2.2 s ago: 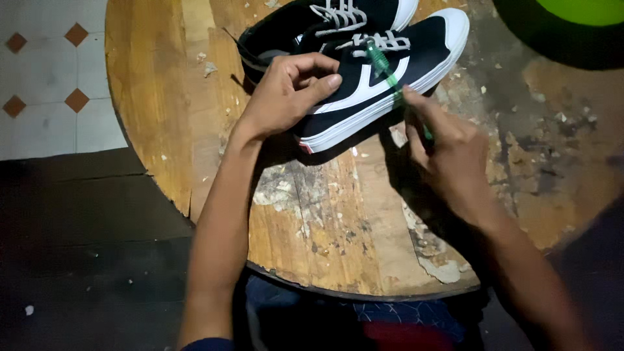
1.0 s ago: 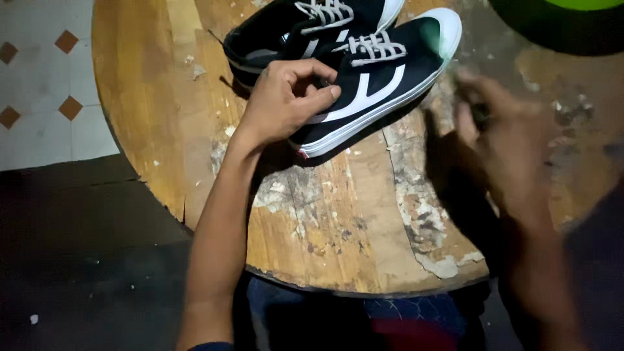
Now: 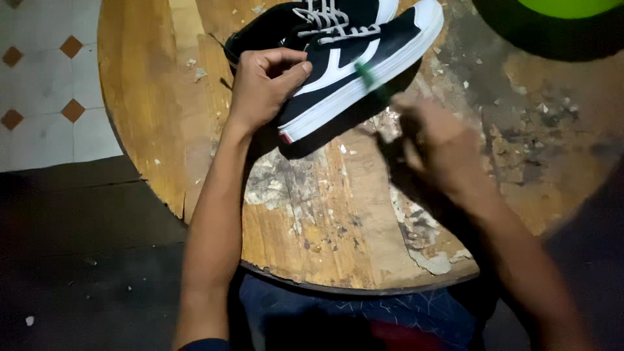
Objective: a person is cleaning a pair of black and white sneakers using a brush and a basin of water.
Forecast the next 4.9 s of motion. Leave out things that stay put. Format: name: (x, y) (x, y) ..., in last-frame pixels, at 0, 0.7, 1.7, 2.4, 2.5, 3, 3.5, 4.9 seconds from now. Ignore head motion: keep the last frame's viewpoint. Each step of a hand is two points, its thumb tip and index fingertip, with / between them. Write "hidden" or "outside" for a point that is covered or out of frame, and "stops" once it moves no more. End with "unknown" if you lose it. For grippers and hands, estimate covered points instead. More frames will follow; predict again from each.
black and white sneaker: (349, 66) (345, 62) (356, 80) (365, 82) (366, 84) (366, 88) (368, 96) (353, 75)
black and white sneaker: (294, 23) (294, 23) (294, 23) (294, 23) (294, 23) (294, 23) (311, 20) outside
green toothbrush: (385, 96) (368, 106) (365, 119) (396, 100) (380, 120) (402, 128) (416, 130) (432, 84)
left hand: (309, 65)/(311, 61) (307, 64)/(309, 63) (320, 77)/(323, 72) (324, 82)/(327, 71) (327, 84)/(330, 74) (338, 106)/(342, 94) (286, 66)/(275, 38) (322, 86)/(323, 71)
right hand: (401, 126)/(396, 107) (394, 129)/(387, 113) (388, 142)/(380, 127) (413, 139)/(403, 114) (412, 147)/(399, 122) (410, 162)/(406, 145) (429, 152)/(423, 135) (434, 110)/(436, 95)

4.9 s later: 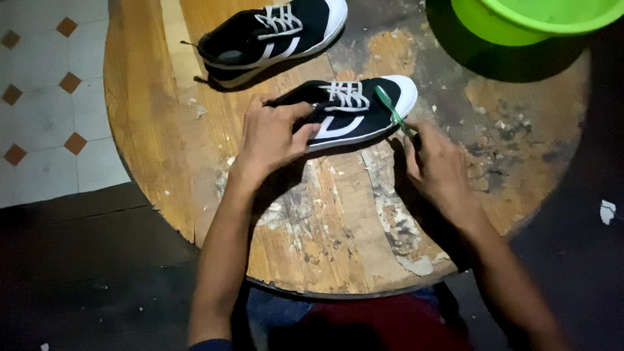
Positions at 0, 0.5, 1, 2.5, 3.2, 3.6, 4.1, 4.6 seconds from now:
green toothbrush: (402, 122) (372, 126) (348, 141) (357, 130) (332, 149) (344, 140) (349, 134) (349, 136)
left hand: (311, 128)/(311, 116) (310, 104)/(308, 95) (312, 109)/(304, 106) (303, 104)/(309, 108) (300, 103)/(307, 112) (298, 101)/(305, 109) stops
right hand: (405, 143)/(405, 130) (380, 147)/(375, 128) (368, 161)/(358, 143) (360, 163)/(353, 151) (355, 170)/(345, 153) (362, 165)/(353, 151) (366, 166)/(352, 143) (368, 165)/(354, 143)

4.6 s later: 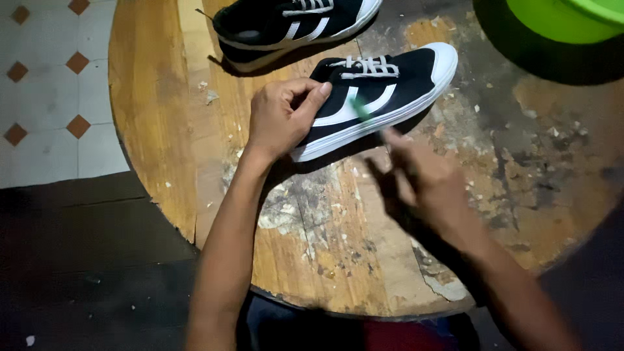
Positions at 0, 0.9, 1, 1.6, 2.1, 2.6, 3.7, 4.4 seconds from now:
green toothbrush: (380, 133) (362, 146) (379, 133) (357, 146) (398, 120) (360, 145) (376, 120) (360, 151)
left hand: (325, 82)/(333, 95) (325, 85)/(332, 97) (325, 85)/(331, 97) (325, 85)/(333, 98) (325, 84)/(332, 98) (326, 84)/(327, 100) stops
right hand: (399, 169)/(387, 141) (391, 174)/(382, 151) (397, 169)/(388, 145) (388, 172)/(377, 150) (400, 167)/(392, 141) (387, 166)/(376, 142) (377, 153)/(371, 132) (376, 163)/(371, 135)

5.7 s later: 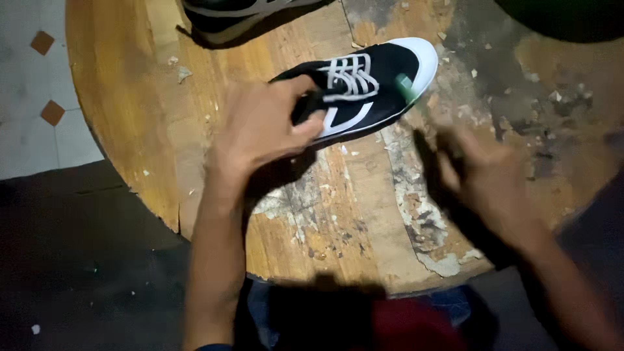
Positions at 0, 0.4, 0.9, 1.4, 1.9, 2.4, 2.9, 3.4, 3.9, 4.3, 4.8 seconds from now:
black and white sneaker: (339, 96) (346, 94) (346, 89) (348, 90) (347, 89) (349, 90) (349, 88) (351, 86) (362, 70) (421, 40) (468, 16)
green toothbrush: (424, 115) (398, 141) (358, 146) (375, 131) (381, 122) (383, 122) (370, 135) (360, 152) (402, 111) outside hidden
left hand: (318, 108)/(309, 100) (338, 100)/(337, 97) (328, 95)/(344, 78) (327, 95)/(345, 79) (327, 95)/(343, 76) (328, 96)/(345, 77) (331, 94)/(344, 75) (334, 91)/(348, 76) (347, 72)/(363, 56) (411, 33)/(425, 16) (459, 8)/outside
right hand: (444, 153)/(433, 118) (419, 168)/(409, 145) (383, 163)/(377, 156) (395, 155)/(383, 137) (399, 160)/(383, 138) (398, 163)/(382, 137) (394, 160)/(380, 139) (385, 169)/(372, 146) (421, 139)/(411, 118) (549, 7)/outside outside

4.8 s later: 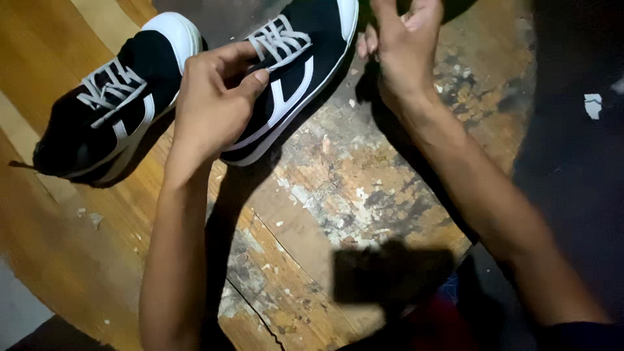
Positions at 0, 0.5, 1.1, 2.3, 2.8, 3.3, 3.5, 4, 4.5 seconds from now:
black and white sneaker: (281, 74) (266, 73) (238, 160) (234, 176) (234, 180) (187, 212) (189, 209) (199, 199) (201, 197)
green toothbrush: hidden hidden (353, 89) hidden hidden hidden (313, 166) (242, 205) (212, 255)
green plastic basin: hidden hidden (385, 49) hidden hidden hidden (333, 106) stops
left hand: (266, 71)/(277, 53) (255, 72)/(262, 48) (219, 165)/(226, 142) (217, 190)/(223, 166) (209, 220)/(204, 215) (142, 226)/(153, 230) (147, 217)/(147, 224) (141, 221)/(160, 197) (150, 225)/(163, 199)
right hand: outside (382, 12)/(378, 5) (353, 120)/(352, 103) unknown

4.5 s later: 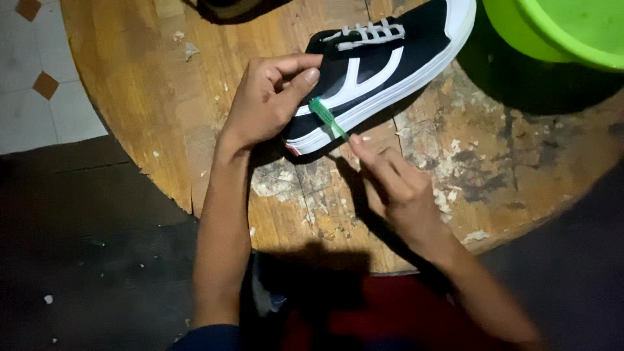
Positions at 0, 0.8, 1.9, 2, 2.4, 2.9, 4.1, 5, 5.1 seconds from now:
black and white sneaker: (371, 72) (370, 79) (367, 81) (366, 81) (366, 81) (368, 83) (371, 90) stops
green toothbrush: (343, 135) (386, 100) (330, 148) (343, 134) (344, 150) (437, 104) (445, 94) (393, 117) (367, 131)
left hand: (317, 75)/(326, 63) (309, 78)/(331, 72) (250, 57)/(325, 66) (245, 56)/(323, 67) (291, 67)/(326, 67) (318, 88)/(324, 73) (321, 100)/(329, 88) (323, 102)/(329, 95) (325, 103)/(332, 98)
right hand: (381, 158)/(370, 130) (392, 146)/(380, 120) (351, 177)/(335, 152) (353, 175)/(340, 149) (372, 171)/(361, 148) (439, 152)/(434, 123) (440, 150)/(431, 120) (397, 161)/(387, 132) (394, 167)/(383, 139)

